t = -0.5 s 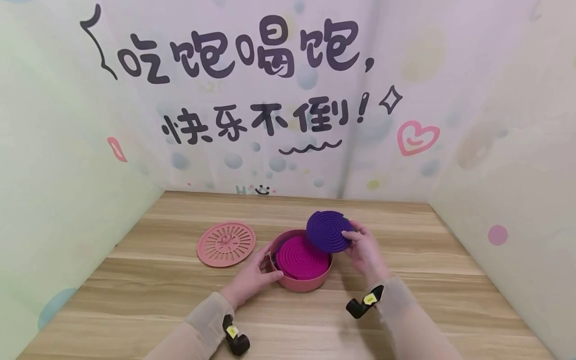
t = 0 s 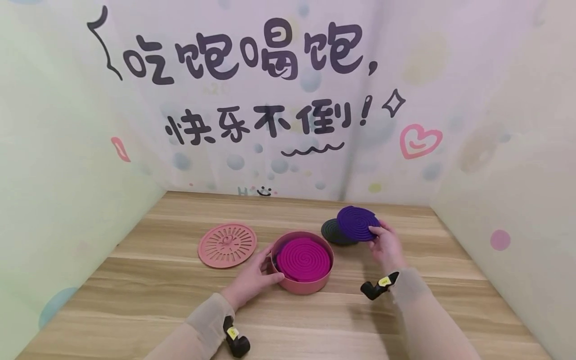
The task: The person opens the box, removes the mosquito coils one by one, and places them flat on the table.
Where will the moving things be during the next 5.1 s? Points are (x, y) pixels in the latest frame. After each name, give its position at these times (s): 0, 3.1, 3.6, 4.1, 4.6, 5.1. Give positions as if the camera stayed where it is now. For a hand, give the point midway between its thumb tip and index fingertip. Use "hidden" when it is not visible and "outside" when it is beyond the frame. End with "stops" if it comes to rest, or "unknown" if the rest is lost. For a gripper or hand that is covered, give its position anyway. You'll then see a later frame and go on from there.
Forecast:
purple mosquito coil: (358, 224) hidden hidden (378, 236) stops

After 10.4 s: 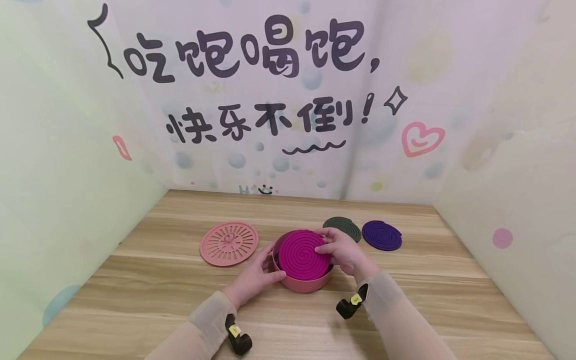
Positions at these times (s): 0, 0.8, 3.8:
magenta mosquito coil: (304, 255) (307, 250) (430, 245)
right hand: (313, 240) (318, 237) (436, 256)

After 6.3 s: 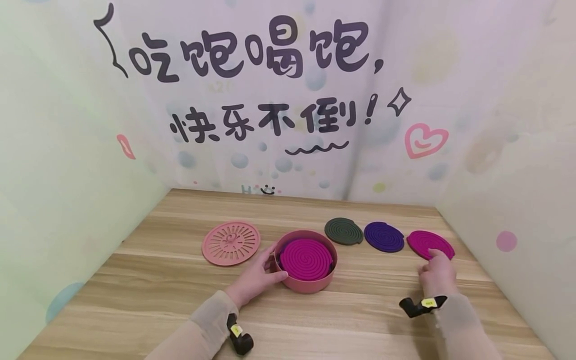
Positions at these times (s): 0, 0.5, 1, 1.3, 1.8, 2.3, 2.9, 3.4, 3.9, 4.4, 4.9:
right hand: (425, 249) (378, 237) (338, 235) (325, 234) (318, 234) (316, 237) (317, 237) (316, 236) (312, 239) stops

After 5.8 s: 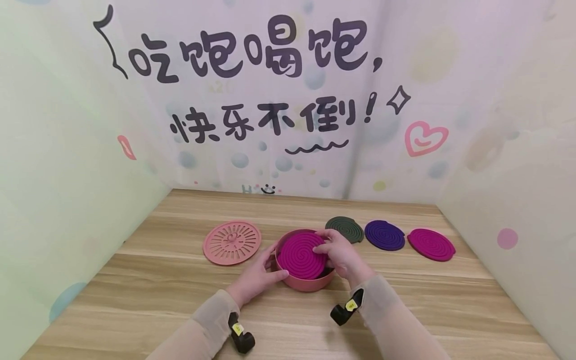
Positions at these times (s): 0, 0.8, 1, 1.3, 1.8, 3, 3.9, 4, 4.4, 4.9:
magenta mosquito coil: (301, 256) (304, 251) (305, 249) (308, 246) (332, 239) (374, 250) (363, 262) stops
right hand: (313, 242) (318, 238) (319, 237) (323, 235) (345, 230) (386, 243) (375, 254) (374, 255) (376, 255) (379, 254)

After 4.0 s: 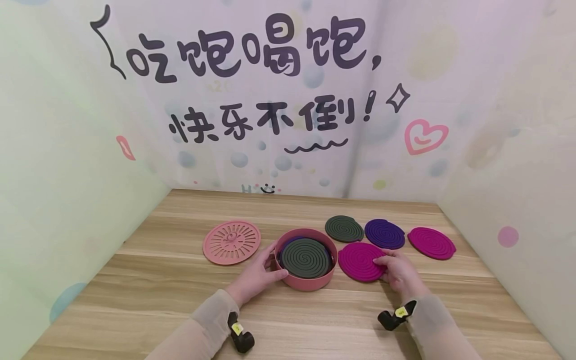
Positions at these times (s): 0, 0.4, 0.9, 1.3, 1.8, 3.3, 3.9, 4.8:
right hand: (374, 254) (375, 254) (379, 253) (382, 254) (385, 256) (357, 232) (318, 228) (310, 236)

